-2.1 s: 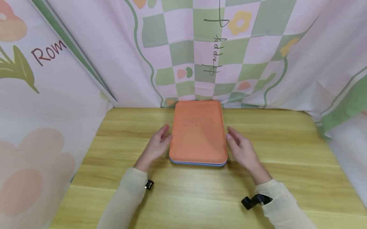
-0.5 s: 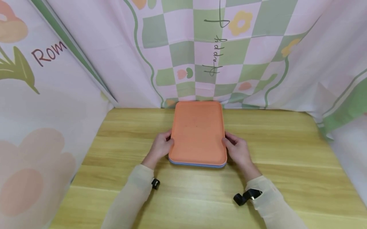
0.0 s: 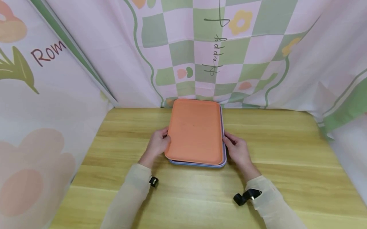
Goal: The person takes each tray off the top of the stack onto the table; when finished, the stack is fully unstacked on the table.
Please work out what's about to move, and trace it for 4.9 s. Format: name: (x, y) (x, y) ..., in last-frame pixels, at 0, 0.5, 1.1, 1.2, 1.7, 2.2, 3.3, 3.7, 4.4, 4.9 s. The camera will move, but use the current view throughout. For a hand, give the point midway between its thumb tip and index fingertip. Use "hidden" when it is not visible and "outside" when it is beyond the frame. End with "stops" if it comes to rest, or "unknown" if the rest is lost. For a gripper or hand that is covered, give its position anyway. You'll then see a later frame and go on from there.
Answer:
orange tray: (195, 130) (189, 130) (183, 130) (182, 130) (176, 130) (169, 130) (158, 130) (153, 130) (143, 132) (137, 133)
left hand: (178, 130) (173, 133) (167, 133) (166, 133) (160, 133) (152, 133) (141, 133) (136, 133) (126, 135) (120, 137)

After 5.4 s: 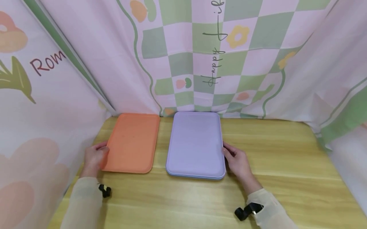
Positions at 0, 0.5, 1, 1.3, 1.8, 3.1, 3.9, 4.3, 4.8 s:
left hand: (116, 146) (116, 146) (116, 147) (116, 146) (116, 145) (150, 142) (176, 146) (177, 148) (172, 148)

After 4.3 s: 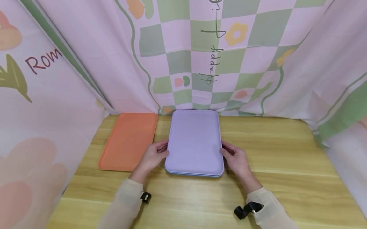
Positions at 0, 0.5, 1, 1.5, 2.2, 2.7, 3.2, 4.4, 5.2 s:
lavender tray: (195, 141) (189, 141) (183, 140) (178, 140) (176, 140) (176, 140) (181, 139) (203, 140) (225, 143)
left hand: (176, 146) (170, 146) (165, 146) (160, 145) stops
right hand: (228, 144) (222, 144) (216, 144) (211, 143) (207, 144) (208, 144) (213, 144) (238, 144) (261, 147)

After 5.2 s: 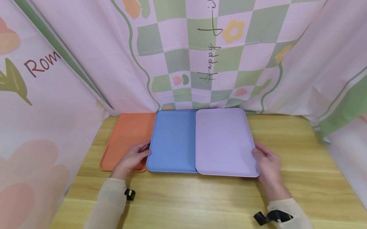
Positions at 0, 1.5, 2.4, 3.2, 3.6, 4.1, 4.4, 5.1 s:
right hand: (261, 145) (267, 145) (264, 143) (250, 139) (235, 137) (222, 138) (215, 140) (210, 142)

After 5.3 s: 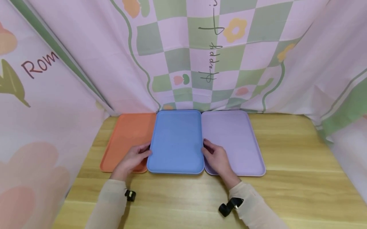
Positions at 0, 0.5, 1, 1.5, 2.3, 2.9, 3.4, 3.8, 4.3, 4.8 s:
blue tray: (177, 141) (177, 141) (181, 140) (186, 140) (196, 139) (210, 138) (218, 138) (227, 139) (238, 140) (246, 140)
right hand: (210, 144) (210, 145) (215, 144) (220, 143) (231, 143) (246, 141) (255, 142) (265, 143) (275, 143) (283, 145)

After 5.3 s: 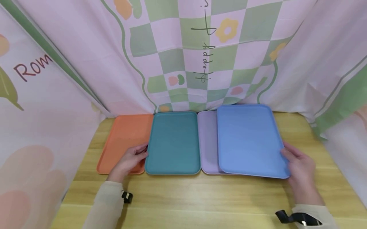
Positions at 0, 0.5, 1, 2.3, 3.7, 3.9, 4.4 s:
blue tray: (250, 140) (260, 141) (270, 141) (282, 141) stops
right hand: (287, 144) (297, 146) (309, 146) (323, 146) (325, 145) (324, 146) (322, 144)

